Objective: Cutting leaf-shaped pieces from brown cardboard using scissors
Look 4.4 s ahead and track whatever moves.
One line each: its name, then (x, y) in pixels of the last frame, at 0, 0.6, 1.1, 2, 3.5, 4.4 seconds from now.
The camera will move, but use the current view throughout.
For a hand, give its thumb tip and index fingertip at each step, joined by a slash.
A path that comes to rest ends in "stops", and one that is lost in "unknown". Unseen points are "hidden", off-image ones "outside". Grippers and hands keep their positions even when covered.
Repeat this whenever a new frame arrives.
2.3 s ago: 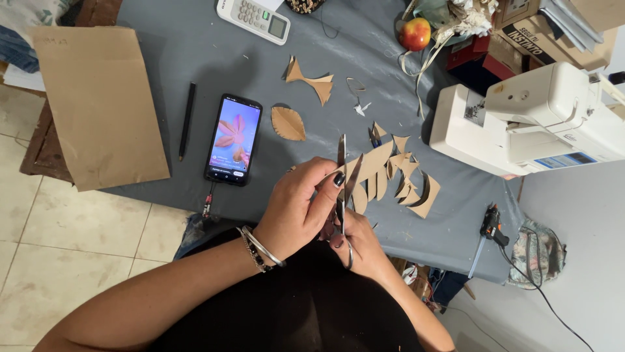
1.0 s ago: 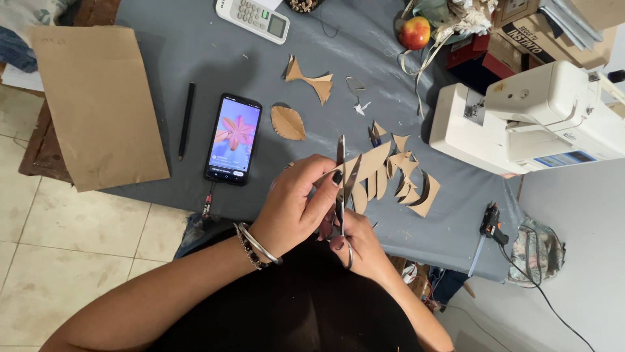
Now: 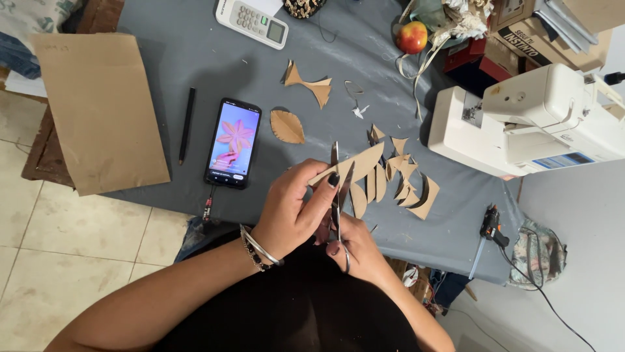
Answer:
folded brown cardboard leaf piece: (352, 165) (352, 166) (354, 166) (345, 158) (340, 156) (351, 167)
left hand: (334, 176)/(334, 175) (333, 176)/(335, 177) (334, 177)/(337, 177) (329, 171)/(332, 174) (326, 170)/(329, 175) (335, 172)/(338, 190)

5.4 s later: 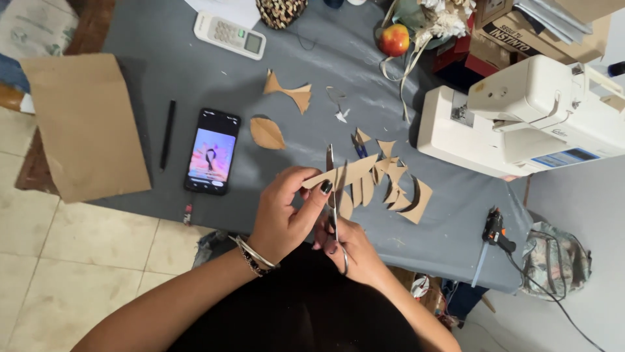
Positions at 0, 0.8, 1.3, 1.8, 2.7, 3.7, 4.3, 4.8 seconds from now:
metal scissors: (335, 205) (429, 230) (442, 227) (431, 220) (430, 224) (430, 221) stops
folded brown cardboard leaf piece: (342, 174) (439, 203) (451, 203) (448, 199) (445, 191) (442, 202) (439, 199) (437, 201)
left hand: (325, 184)/(322, 178) (426, 215)/(415, 212) (440, 214)/(428, 214) (437, 210)/(427, 207) (435, 201)/(427, 202) (432, 211)/(425, 206) (431, 209)/(418, 204) (430, 213)/(418, 211)
right hand: (327, 245)/(321, 244) (440, 268)/(410, 258) (451, 259)/(424, 255) (430, 248)/(415, 251) (436, 260)/(414, 254) (433, 256)/(416, 253) (431, 259)/(408, 252) (430, 258)/(408, 253)

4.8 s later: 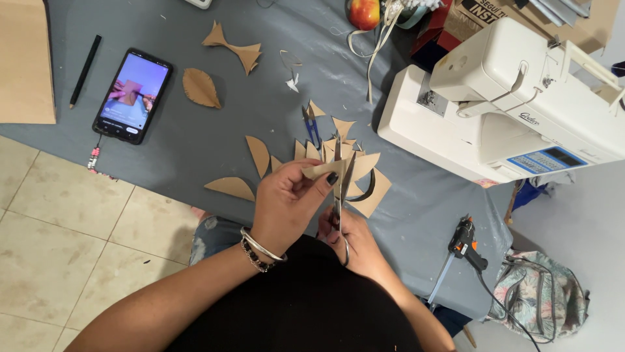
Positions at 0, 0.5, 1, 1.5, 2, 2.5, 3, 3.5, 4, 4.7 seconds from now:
left hand: (329, 178)/(323, 177) (329, 179)/(322, 179) (329, 178)/(324, 177) (326, 175)/(322, 167) (327, 177)/(322, 165) (328, 179)/(322, 173) (326, 172)/(322, 165) (325, 171)/(320, 160) (328, 171)/(323, 168) (327, 169)/(320, 160)

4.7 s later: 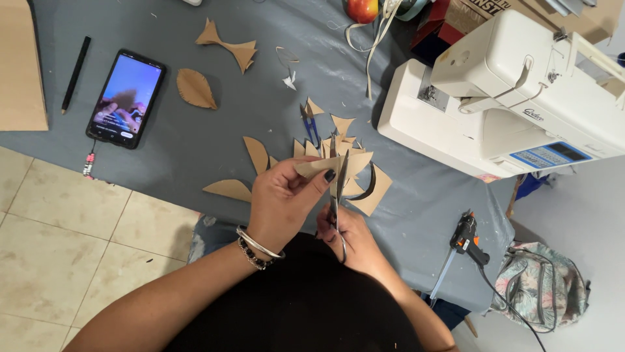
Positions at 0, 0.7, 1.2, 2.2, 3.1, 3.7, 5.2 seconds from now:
right hand: (326, 233)/(320, 233) (322, 225)/(321, 230) (323, 232)/(317, 231) (322, 224)/(322, 227) (323, 233)/(317, 232) (319, 223)/(319, 228) (319, 222)/(318, 225)

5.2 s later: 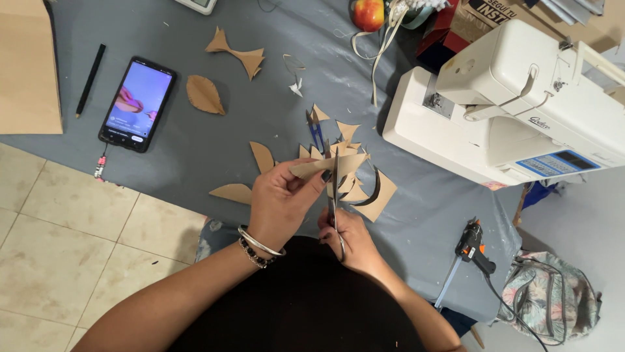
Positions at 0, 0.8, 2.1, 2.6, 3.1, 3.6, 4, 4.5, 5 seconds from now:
left hand: (322, 175)/(317, 167) (318, 173)/(314, 168) (330, 186)/(322, 174) (330, 184)/(325, 176) (326, 178)/(325, 172) (326, 183)/(323, 174) (325, 182)/(324, 176) (320, 184)/(319, 178) (318, 183)/(316, 176)

